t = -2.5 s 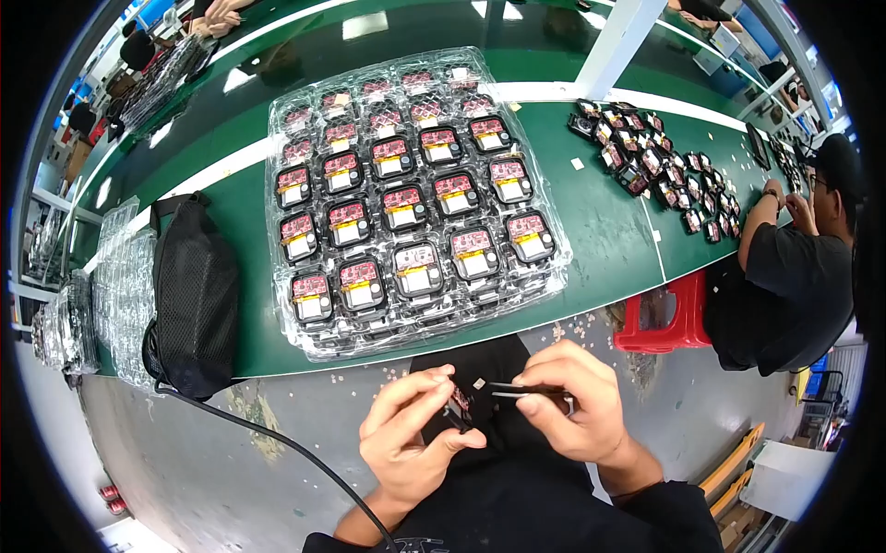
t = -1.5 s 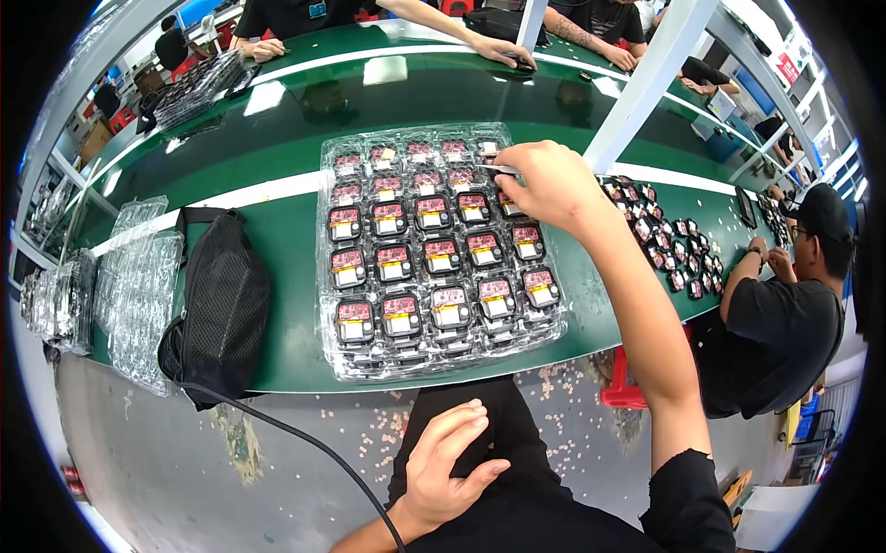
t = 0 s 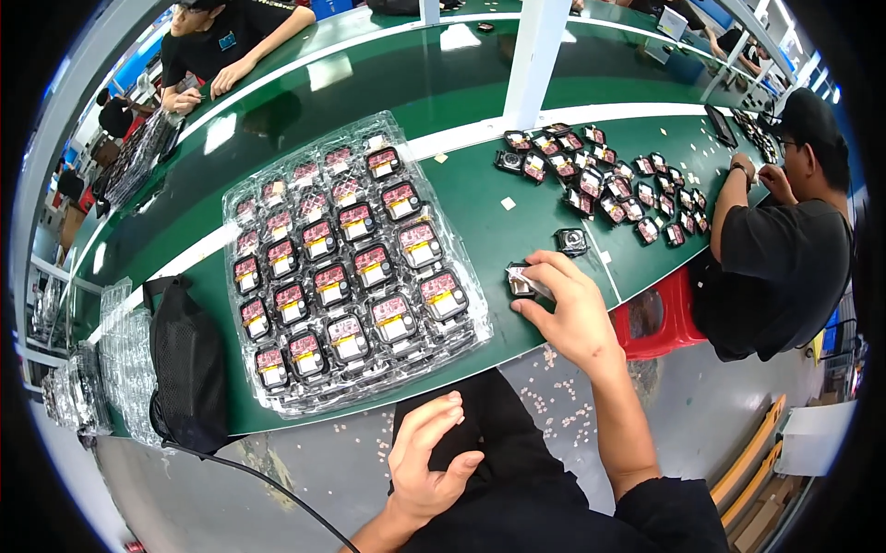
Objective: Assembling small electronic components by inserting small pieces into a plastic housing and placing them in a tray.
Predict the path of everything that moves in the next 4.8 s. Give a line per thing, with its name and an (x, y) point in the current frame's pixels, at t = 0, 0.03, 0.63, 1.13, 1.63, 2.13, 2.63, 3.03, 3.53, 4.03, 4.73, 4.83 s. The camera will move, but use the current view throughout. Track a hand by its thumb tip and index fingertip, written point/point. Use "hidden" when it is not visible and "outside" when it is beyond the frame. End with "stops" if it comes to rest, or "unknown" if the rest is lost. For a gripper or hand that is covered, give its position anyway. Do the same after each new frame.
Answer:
metal tweezers: (530, 281) (531, 281) (528, 405) (472, 407) (471, 408) (462, 407) (466, 436) (387, 220) (368, 182) (559, 187) (584, 325) (564, 360)
black housing with red circuit board: (522, 281) (523, 281) (500, 420) (446, 416) (448, 420) (443, 419) (433, 430) (344, 222) (350, 178) stops
black housing with red circuit board: (570, 242) (570, 242) (570, 242) (570, 242) (570, 242) (570, 242) (570, 242) (570, 242) (570, 242) (570, 242) (532, 349) (511, 390)
left hand: (490, 448)/(458, 409) (491, 445)/(460, 408) (490, 423)/(491, 396) (453, 435)/(433, 382) (452, 438)/(434, 385) (455, 438)/(434, 385) (461, 439)/(406, 396) (420, 445)/(368, 420) (410, 445)/(390, 428) (412, 448)/(394, 432) (465, 440)/(444, 404) (482, 447)/(459, 386)
right hand: (518, 302)/(530, 273) (520, 302)/(530, 274) (498, 441)/(507, 422) (491, 416)/(488, 398) (486, 417)/(484, 402) (476, 416)/(477, 403) (442, 459)/(446, 423) (387, 226)/(369, 205) (390, 180)/(371, 173) (556, 200)/(561, 173) (548, 316)/(528, 331) (522, 358)/(506, 358)

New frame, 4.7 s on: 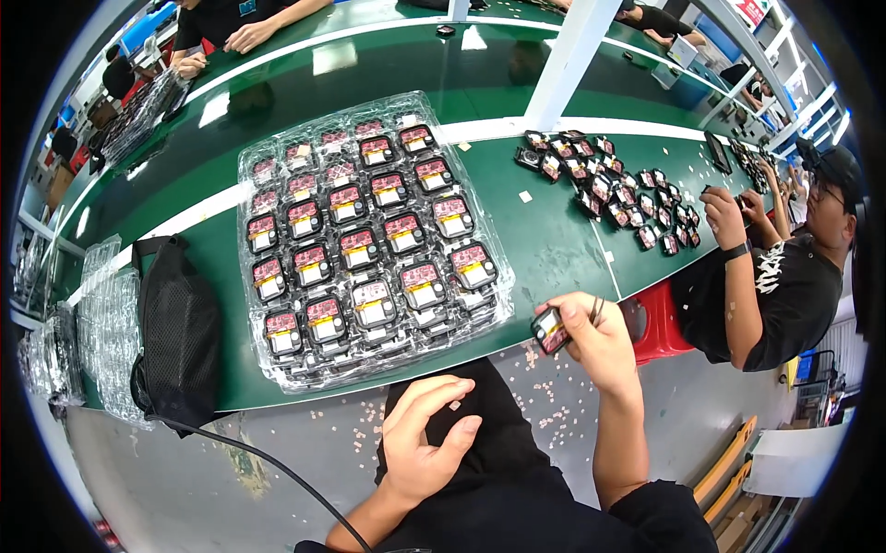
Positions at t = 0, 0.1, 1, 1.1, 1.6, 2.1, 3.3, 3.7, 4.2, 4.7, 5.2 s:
metal tweezers: (597, 312) (578, 343) (485, 384) (485, 384) (480, 387) (475, 389) (345, 155) (365, 138) (527, 187) (604, 250) (511, 385)
black housing with red circuit board: (551, 330) (533, 367) (476, 394) (476, 394) (467, 399) (464, 402) hidden (342, 160) stops
black housing with red circuit board: (527, 159) (527, 159) (527, 159) (527, 159) (527, 159) (527, 159) hidden hidden (526, 186) (553, 265) (458, 397)
left hand: (480, 420)/(461, 382) (499, 426)/(475, 365) (471, 424)/(457, 365) (472, 425)/(458, 367) (471, 428)/(453, 369) (472, 425)/(449, 370) (431, 437)/(416, 416) (419, 430)/(405, 403) (431, 425)/(419, 401) (478, 425)/(469, 400) (485, 423)/(438, 384)
right hand: (564, 301)/(541, 317) (541, 339)/(522, 340) (502, 389)/(503, 374) (499, 390)/(503, 373) (490, 394)/(497, 381) (485, 397)/(490, 384) (350, 166)/(357, 157) (383, 139)/(360, 136) (528, 192)/(533, 180) (571, 237)/(555, 264) (492, 379)/(452, 389)

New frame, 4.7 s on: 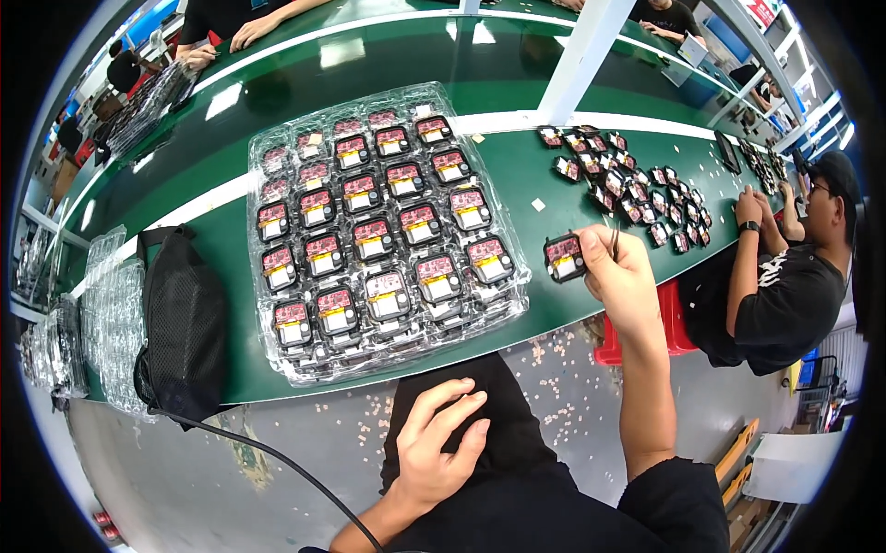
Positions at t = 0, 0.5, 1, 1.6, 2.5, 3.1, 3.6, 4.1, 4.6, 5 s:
metal tweezers: (615, 245) (521, 380) (480, 384) (452, 388) (456, 390) (455, 390) (458, 389) (457, 392) (494, 388) (434, 373)
black housing with red circuit board: (565, 259) (467, 396) (428, 405) (428, 403) (436, 404) (433, 404) (435, 403) (436, 405) (438, 416) (392, 371)
left hand: (486, 421)/(478, 395) (494, 418)/(448, 379) (433, 439)/(397, 373) (415, 424)/(409, 373) (435, 425)/(420, 374) (427, 422)/(419, 373) (432, 423)/(419, 374) (417, 418)/(419, 374) (466, 439)/(419, 392) (430, 426)/(346, 420)
right hand: (582, 231)/(565, 258) (501, 374)/(461, 384) (473, 417)/(473, 355) (484, 401)/(470, 380) (489, 392)/(472, 381) (477, 394)/(471, 381) (481, 390)/(473, 382) (487, 394)/(472, 381) (488, 395)/(490, 380) (428, 386)/(410, 359)

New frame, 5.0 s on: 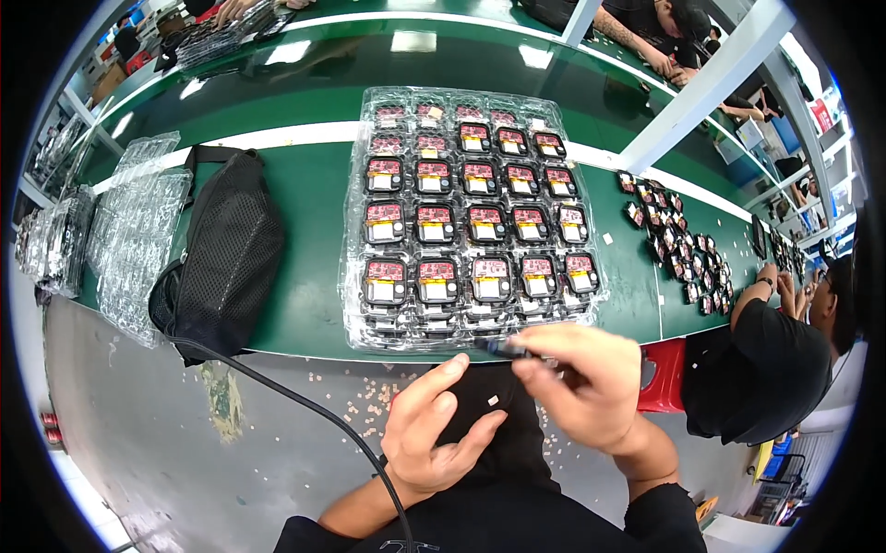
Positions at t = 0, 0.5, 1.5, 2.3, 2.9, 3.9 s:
metal tweezers: (533, 357) (442, 145) (628, 238) (531, 444) (542, 397) (516, 393)
black housing with red circuit board: (498, 347) (436, 137) stops
black housing with red circuit board: (634, 214) (634, 214) (631, 240) (535, 406) (529, 389) (521, 396)
left hand: (496, 411)/(446, 387) (475, 418)/(455, 389) (477, 412)/(472, 380) (512, 408)/(513, 387) (509, 416)/(499, 370) (505, 420)/(495, 377)
right hand: (518, 370)/(518, 339) (453, 151)/(444, 139) (626, 246)/(630, 229) (515, 426)/(536, 400) (521, 421)/(538, 383) (527, 400)/(531, 390)

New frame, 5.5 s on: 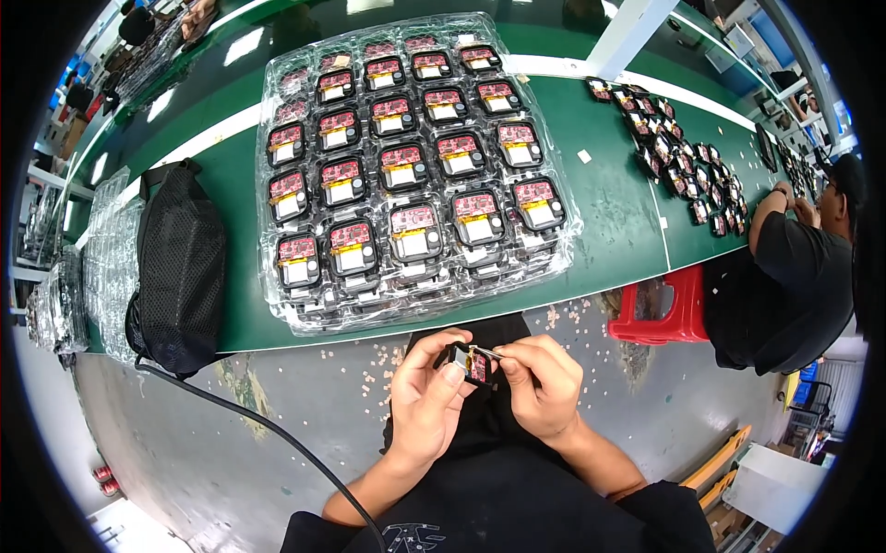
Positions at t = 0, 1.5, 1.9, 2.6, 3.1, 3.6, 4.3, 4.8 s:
metal tweezers: (489, 354) (482, 352) (486, 360) (494, 362) (489, 360) (568, 335) (619, 279) (632, 187)
black housing with red circuit board: (471, 364) (466, 363) (467, 368) (476, 370) (477, 369) (299, 280) (294, 105) (293, 103)
left hand: (448, 366)/(462, 340) (455, 373)/(452, 337) (462, 380)/(454, 342) (474, 387)/(462, 341) (477, 391)/(463, 343) (292, 319)/(256, 245) (299, 110)/(287, 89) (322, 143)/(297, 102)
right hand: (498, 357)/(501, 348) (492, 360)/(496, 349) (495, 368)/(500, 355) (505, 369)/(511, 357) (498, 369)/(504, 358) (557, 339)/(565, 324) (615, 285)/(622, 273) (624, 188)/(652, 169)

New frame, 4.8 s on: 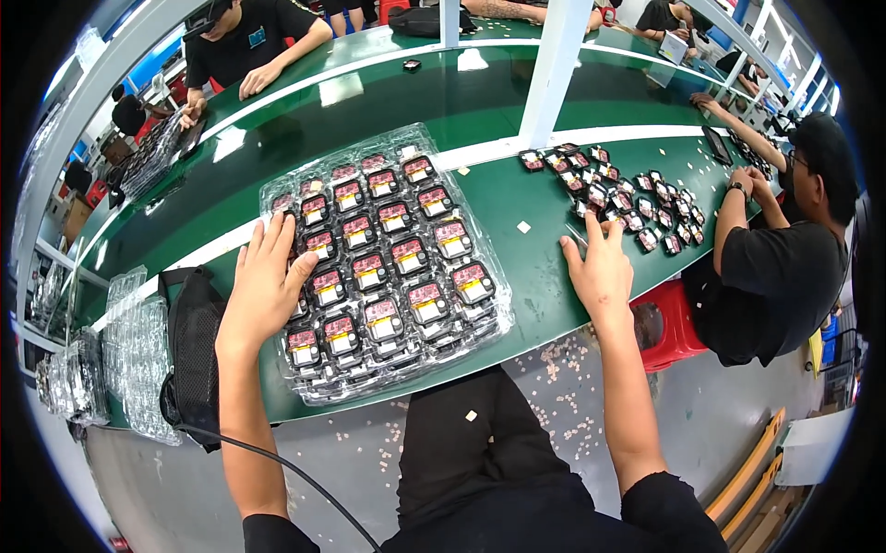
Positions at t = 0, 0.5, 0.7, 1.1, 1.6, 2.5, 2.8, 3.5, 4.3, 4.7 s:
metal tweezers: (576, 238) (577, 299) (565, 381) (509, 424) (473, 415) (460, 412) (459, 410) (455, 413) (567, 240) (566, 246)
black housing with red circuit board: hidden (562, 284) (529, 360) (467, 425) (435, 419) (442, 424) (445, 424) (435, 423) (280, 222) (283, 194)
left hand: (309, 255)/(285, 221) (336, 313)/(307, 265) (453, 422)/(423, 374) (484, 445)/(461, 399) (442, 439)/(416, 390) (451, 441)/(430, 394) (451, 441)/(429, 394) (444, 441)/(421, 392) (284, 228)/(275, 218) (301, 195)/(281, 192)
right hand: (568, 241)/(591, 216) (550, 302)/(574, 280) (514, 385)/(547, 346) (472, 450)/(482, 437) (475, 425)/(470, 391) (476, 417)/(478, 406) (475, 416)/(476, 405) (476, 418)/(473, 409) (560, 243)/(579, 232) (564, 248)/(578, 238)

